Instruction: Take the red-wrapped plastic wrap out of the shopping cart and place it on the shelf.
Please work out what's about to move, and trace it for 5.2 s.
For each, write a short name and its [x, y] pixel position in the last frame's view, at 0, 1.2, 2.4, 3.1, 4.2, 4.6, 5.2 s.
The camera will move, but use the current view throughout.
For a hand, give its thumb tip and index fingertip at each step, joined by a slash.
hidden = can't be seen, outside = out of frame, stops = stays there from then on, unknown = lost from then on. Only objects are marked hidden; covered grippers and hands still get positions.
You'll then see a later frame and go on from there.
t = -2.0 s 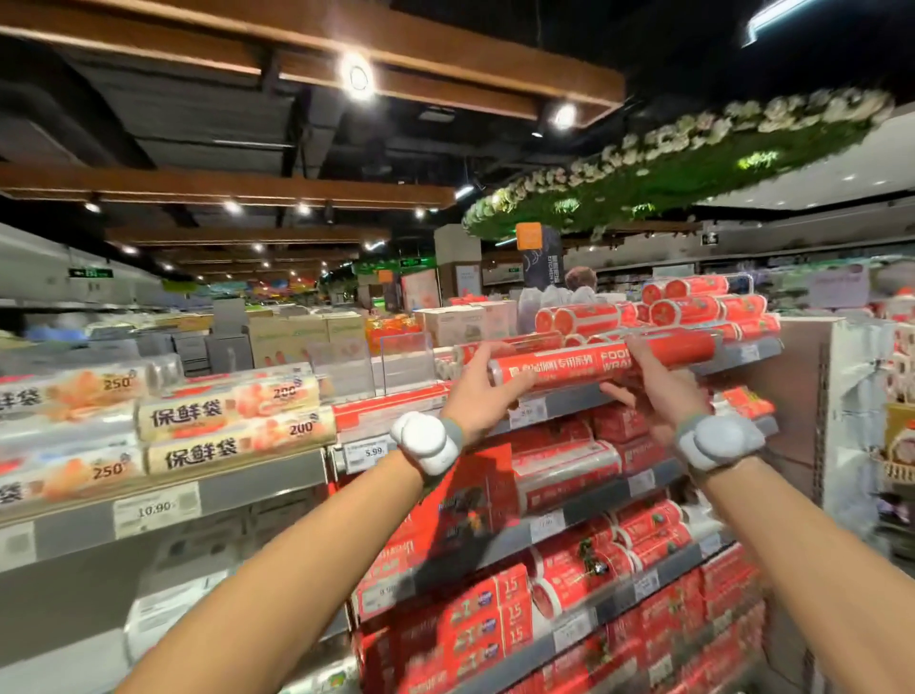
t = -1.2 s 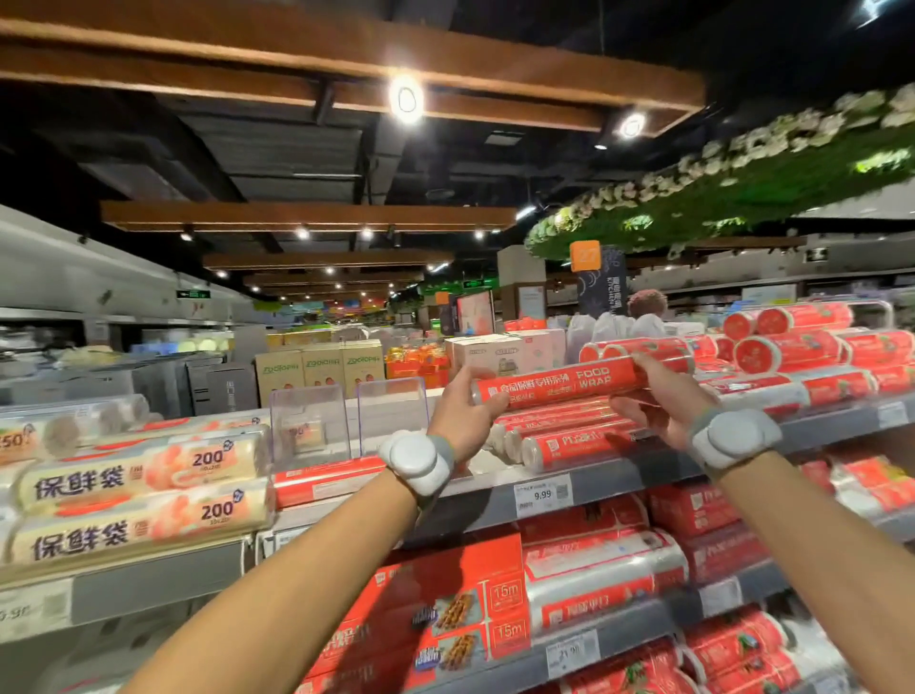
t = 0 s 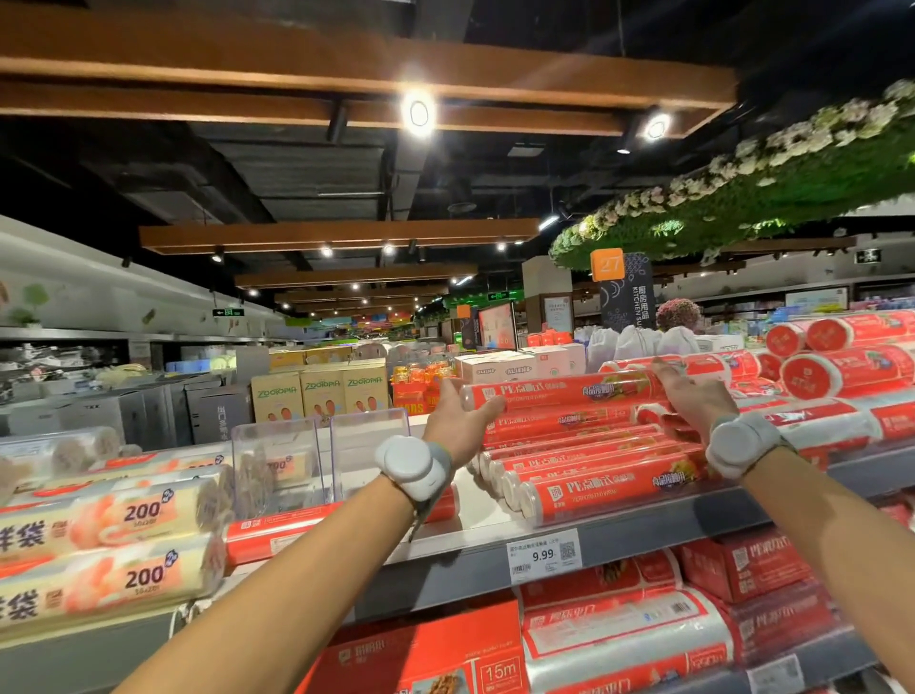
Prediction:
red plastic wrap roll: [565, 393] [557, 428] [558, 420] stops
left hand: [504, 397]/[466, 385] [498, 439]/[476, 425] [657, 473]/[669, 461] unknown
right hand: [651, 355]/[660, 394] [620, 414]/[629, 415] [690, 472]/[676, 459] unknown

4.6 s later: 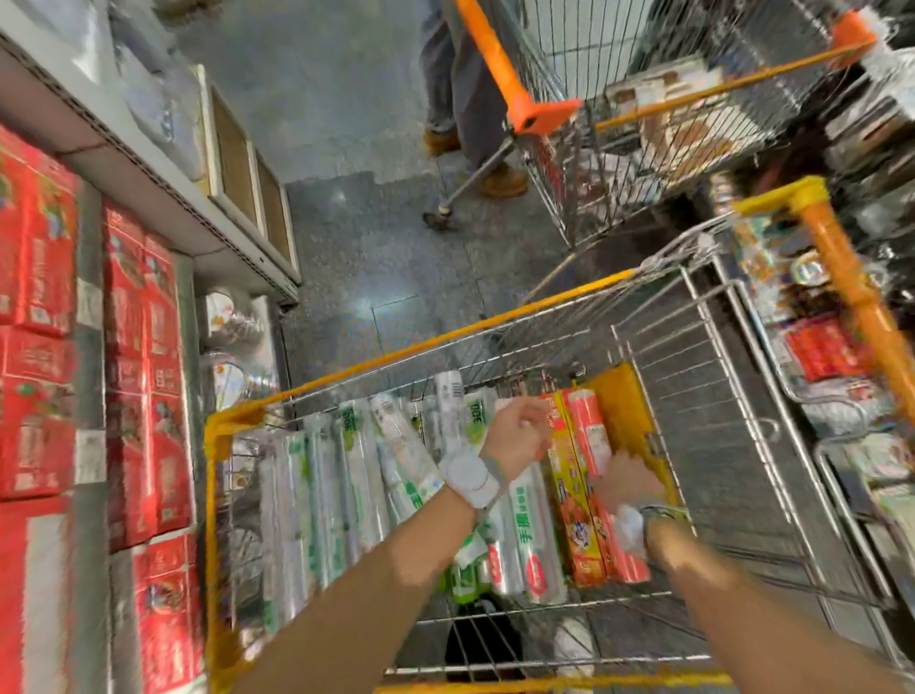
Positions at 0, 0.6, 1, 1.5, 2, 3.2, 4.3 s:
red plastic wrap roll: [606, 484] [589, 469] [595, 464] outside hidden hidden hidden
left hand: [534, 434]/[545, 418] [523, 441]/[530, 436] [587, 474]/[559, 462] unknown
right hand: [589, 472]/[618, 464] [567, 451]/[600, 477] [572, 429]/[596, 445] unknown

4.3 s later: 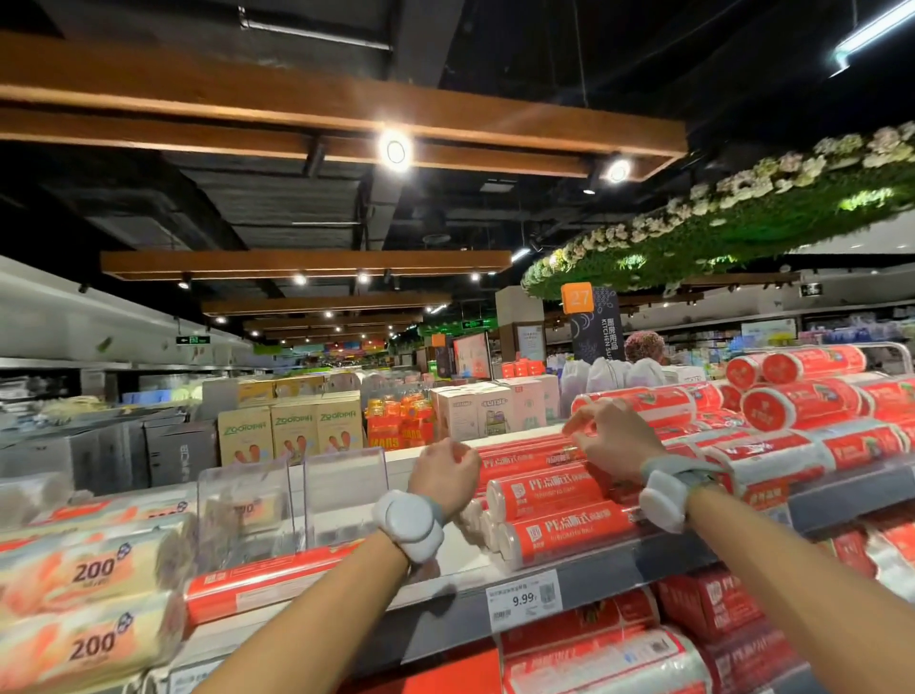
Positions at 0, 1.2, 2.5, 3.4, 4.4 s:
left hand: [476, 454]/[473, 456] [490, 463]/[478, 453] [464, 473]/[480, 464] [464, 460]/[454, 457] [475, 469]/[468, 476]
right hand: [569, 436]/[554, 435] [562, 452]/[538, 441] [572, 444]/[554, 450] [543, 453]/[540, 462] [554, 443]/[547, 451]

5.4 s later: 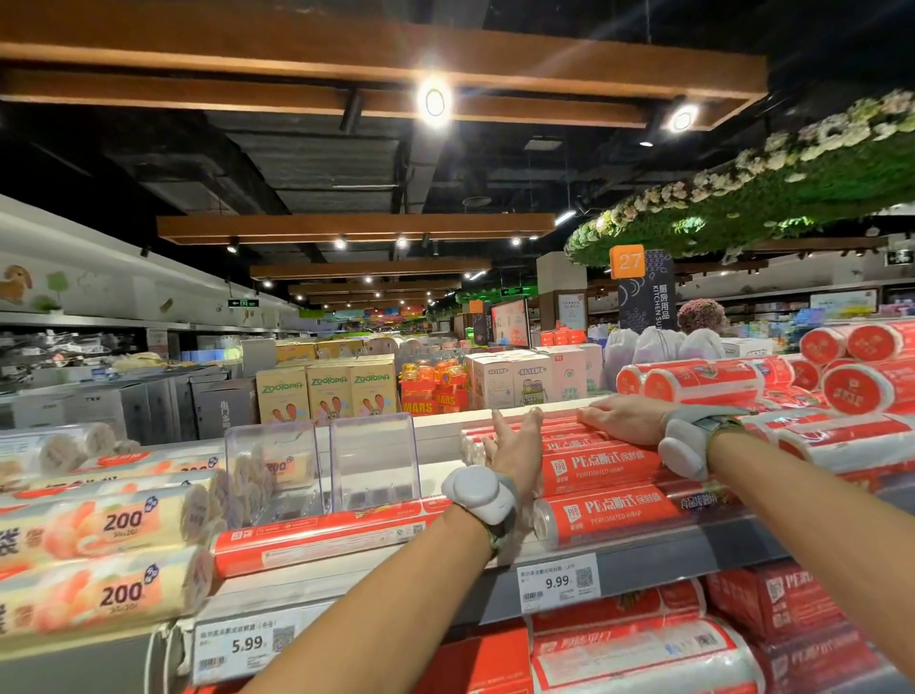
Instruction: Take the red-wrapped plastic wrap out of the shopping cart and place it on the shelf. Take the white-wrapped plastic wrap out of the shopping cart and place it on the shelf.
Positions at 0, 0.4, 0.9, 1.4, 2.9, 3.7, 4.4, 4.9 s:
left hand: [543, 399]/[494, 410] [523, 370]/[524, 374] outside unknown
right hand: [573, 408]/[582, 429] [591, 389]/[578, 386] outside unknown

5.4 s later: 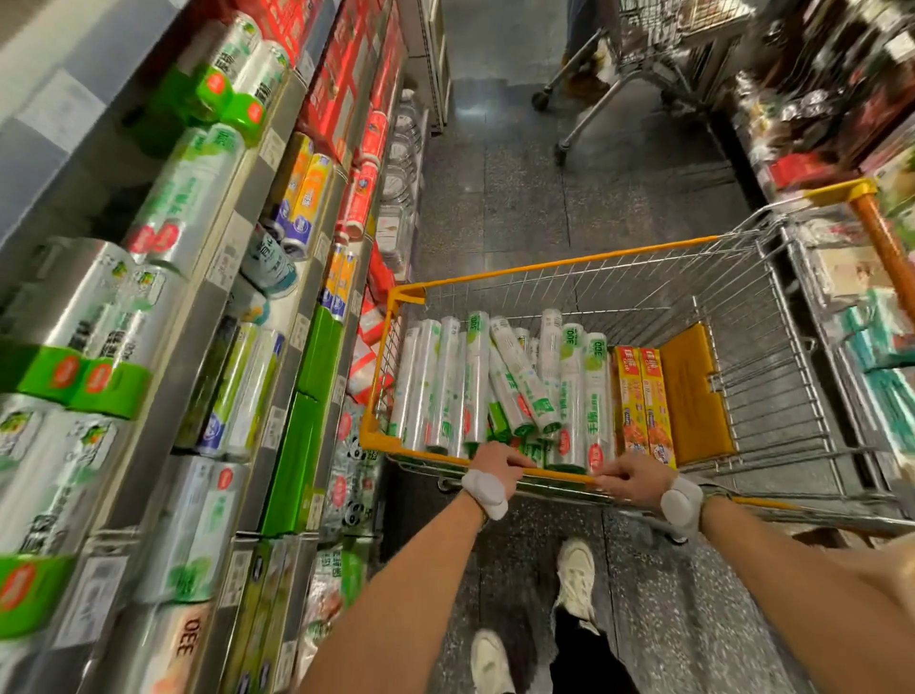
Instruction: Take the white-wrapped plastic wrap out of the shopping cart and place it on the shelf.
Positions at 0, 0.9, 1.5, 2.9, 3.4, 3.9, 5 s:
yellow-rimmed shopping cart: [608, 384] [611, 411] [612, 313] [578, 192] [564, 193] stops
white and green plastic wrap roll: [525, 376] [525, 376] [525, 376] [525, 376] [525, 376] [507, 219] [496, 107]
left hand: [518, 470]/[529, 467] [517, 507]/[531, 505] [507, 363]/[520, 364] [514, 211]/[523, 214] [506, 175]/[503, 181] [471, 188]/[473, 192] [484, 82]/[470, 98]
right hand: [597, 482]/[591, 487] [597, 518]/[591, 513] [574, 369]/[569, 373] [570, 209]/[574, 220] [549, 175]/[548, 184] [494, 186]/[513, 182] [482, 64]/[482, 74]

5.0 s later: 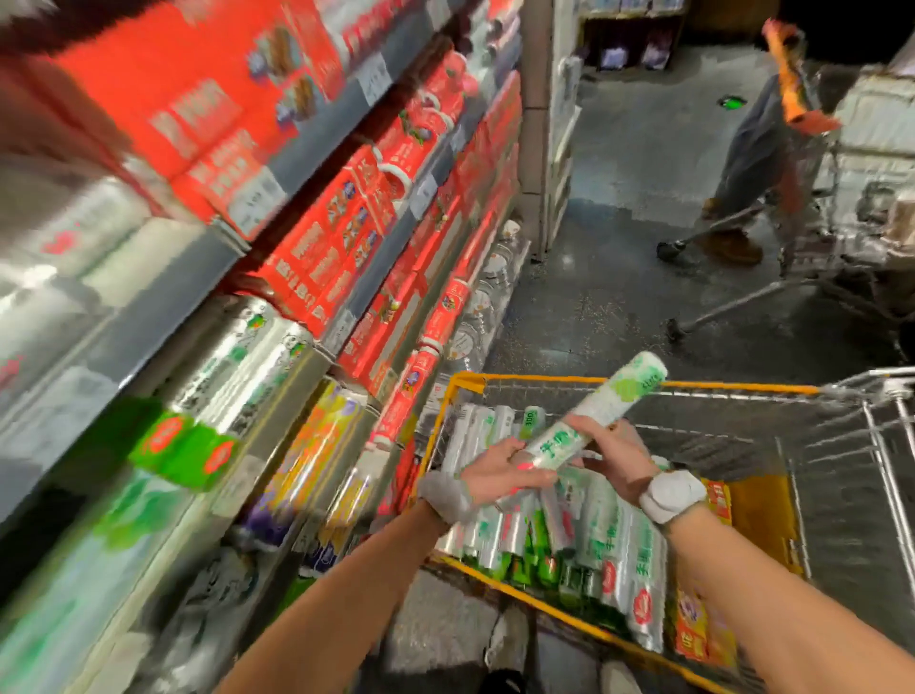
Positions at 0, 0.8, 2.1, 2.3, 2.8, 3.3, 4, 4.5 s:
white and green plastic wrap roll: [579, 426] [308, 563] outside outside outside outside outside outside
left hand: [556, 477]/[534, 461] outside outside outside outside outside outside outside
right hand: [564, 420]/[563, 421] [307, 526]/[315, 527] outside outside outside outside outside outside

